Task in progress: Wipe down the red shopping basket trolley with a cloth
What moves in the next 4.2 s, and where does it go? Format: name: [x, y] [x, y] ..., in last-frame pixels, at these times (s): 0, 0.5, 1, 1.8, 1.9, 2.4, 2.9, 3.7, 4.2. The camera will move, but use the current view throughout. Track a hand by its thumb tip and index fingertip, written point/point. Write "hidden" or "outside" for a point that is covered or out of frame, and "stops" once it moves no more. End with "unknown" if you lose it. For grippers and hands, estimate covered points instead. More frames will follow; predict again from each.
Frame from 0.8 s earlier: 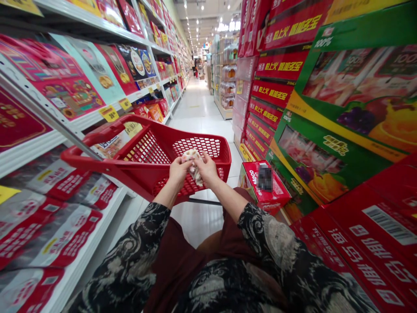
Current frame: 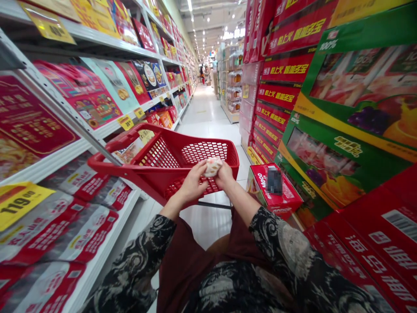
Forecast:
white patterned cloth: [212, 167] [187, 166] [186, 175] [147, 164] [159, 164] [145, 162] [166, 164] [180, 166] [198, 165]
left hand: [204, 177]/[208, 168] [185, 170]/[183, 167] [189, 170]/[185, 160] [146, 166]/[146, 161] [158, 167]/[158, 162] [146, 166]/[143, 159] [163, 168]/[165, 161] [176, 169]/[177, 162] [198, 174]/[196, 160]
right hand: [210, 162]/[213, 159] [207, 166]/[205, 161] [187, 176]/[188, 166] [220, 168]/[219, 161] [220, 171]/[218, 163] [222, 175]/[219, 162] [223, 176]/[219, 162] [222, 175]/[219, 162] [201, 172]/[198, 159]

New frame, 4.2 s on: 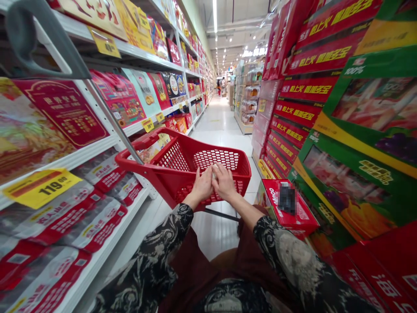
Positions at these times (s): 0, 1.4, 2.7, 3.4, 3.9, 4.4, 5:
red shopping basket trolley: [188, 167] [185, 167] [184, 168] [183, 164] [188, 159] [191, 157] [187, 157]
white patterned cloth: [213, 172] [233, 173] [217, 174] [238, 169] [236, 166] [237, 166] [242, 165]
left hand: [211, 181]/[211, 166] [204, 185]/[203, 171] [201, 185]/[204, 170] [201, 180]/[204, 167] [200, 174]/[203, 162] stops
right hand: [215, 179]/[214, 166] [233, 178]/[231, 169] [219, 177]/[217, 168] [241, 173]/[237, 167] [238, 170]/[235, 163] [239, 168]/[236, 162] [242, 169]/[239, 161]

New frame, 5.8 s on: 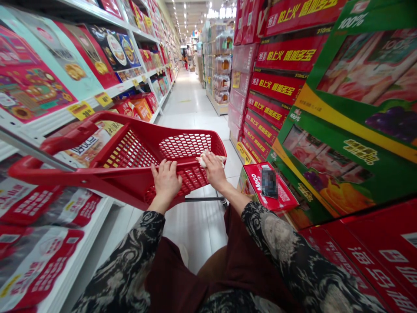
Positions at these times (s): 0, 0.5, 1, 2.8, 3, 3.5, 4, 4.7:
red shopping basket trolley: [142, 163] [140, 163] [140, 163] [127, 176] stops
white patterned cloth: [205, 160] [214, 157] [224, 166] [173, 147] [171, 154] [176, 158] [182, 160] [179, 158]
left hand: [179, 173]/[177, 162] [179, 174]/[177, 162] [178, 176]/[176, 163] [169, 148]/[166, 142] [169, 154]/[165, 147] [175, 159]/[173, 153] [179, 160]/[177, 153] [177, 159]/[176, 151]
right hand: [209, 165]/[203, 156] [219, 164]/[214, 153] [220, 175]/[224, 163] [156, 240]/[152, 233] unknown

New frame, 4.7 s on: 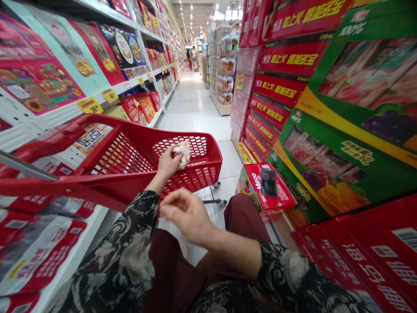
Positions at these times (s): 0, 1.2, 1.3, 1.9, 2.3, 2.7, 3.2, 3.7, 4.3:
red shopping basket trolley: [136, 167] [136, 167] [136, 167] [136, 167] [136, 167] [136, 167] [136, 167] [136, 165] [143, 160]
white patterned cloth: [183, 154] [188, 188] [185, 188] [203, 168] [193, 173] [186, 174] [214, 158] [213, 164] [216, 170]
left hand: [182, 155]/[181, 147] [195, 179]/[194, 178] [193, 179]/[193, 179] [206, 178]/[205, 167] [206, 178]/[203, 170] [190, 172]/[192, 170] [184, 172]/[182, 162] [171, 173]/[173, 165] [177, 168]/[178, 157]
right hand: [158, 208]/[165, 205] [191, 194]/[185, 175] [191, 195]/[183, 177] [207, 169]/[203, 154] [188, 181]/[194, 159] [189, 190]/[182, 170] [219, 163]/[211, 154] [216, 170]/[210, 164] [221, 175]/[215, 166]

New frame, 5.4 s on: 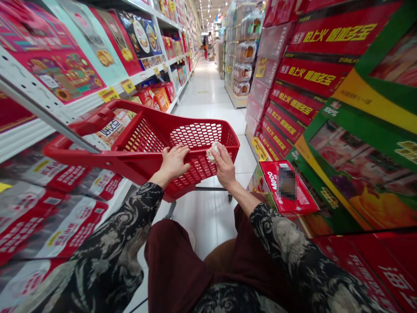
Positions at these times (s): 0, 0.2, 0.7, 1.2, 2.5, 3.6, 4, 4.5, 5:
white patterned cloth: [212, 153] [209, 155] [214, 159] [204, 172] [194, 166] [209, 149] [211, 167] [217, 156] [227, 149]
left hand: [188, 163]/[191, 150] [188, 163]/[191, 151] [191, 161]/[193, 150] [188, 165]/[194, 151] [176, 171]/[177, 151] [188, 166]/[191, 148] [195, 167]/[197, 150] [202, 167]/[205, 150] [208, 165]/[211, 149]
right hand: [218, 161]/[209, 151] [212, 161]/[203, 155] [218, 165]/[210, 156] [207, 177]/[198, 172] [195, 174]/[189, 168] [214, 156]/[206, 146] [214, 173]/[206, 168] [221, 164]/[213, 156] [232, 156]/[226, 146]

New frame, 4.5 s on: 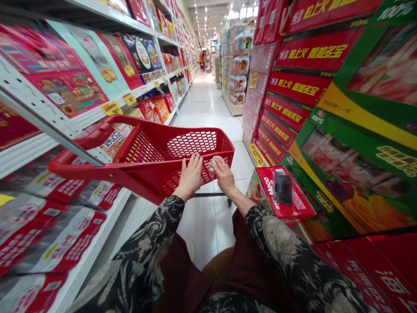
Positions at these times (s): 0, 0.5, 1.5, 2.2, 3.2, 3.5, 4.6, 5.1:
red shopping basket trolley: [155, 162] [151, 160] [146, 162] [145, 167] [168, 167] [170, 168] [183, 165] [182, 165]
white patterned cloth: [214, 163] [223, 157] [224, 176] [194, 164] [192, 162] [191, 161] [176, 175] [159, 167]
left hand: [199, 174]/[201, 158] [205, 172]/[207, 156] [203, 175]/[203, 158] [180, 182]/[176, 164] [177, 184]/[177, 163] [162, 185]/[160, 163] [152, 185]/[141, 158] [150, 187]/[141, 160]
right hand: [218, 170]/[210, 163] [228, 163]/[222, 153] [230, 178]/[222, 171] [195, 167]/[190, 160] [198, 165]/[190, 155] [197, 167]/[189, 157] [181, 185]/[174, 179] [168, 172]/[154, 161]

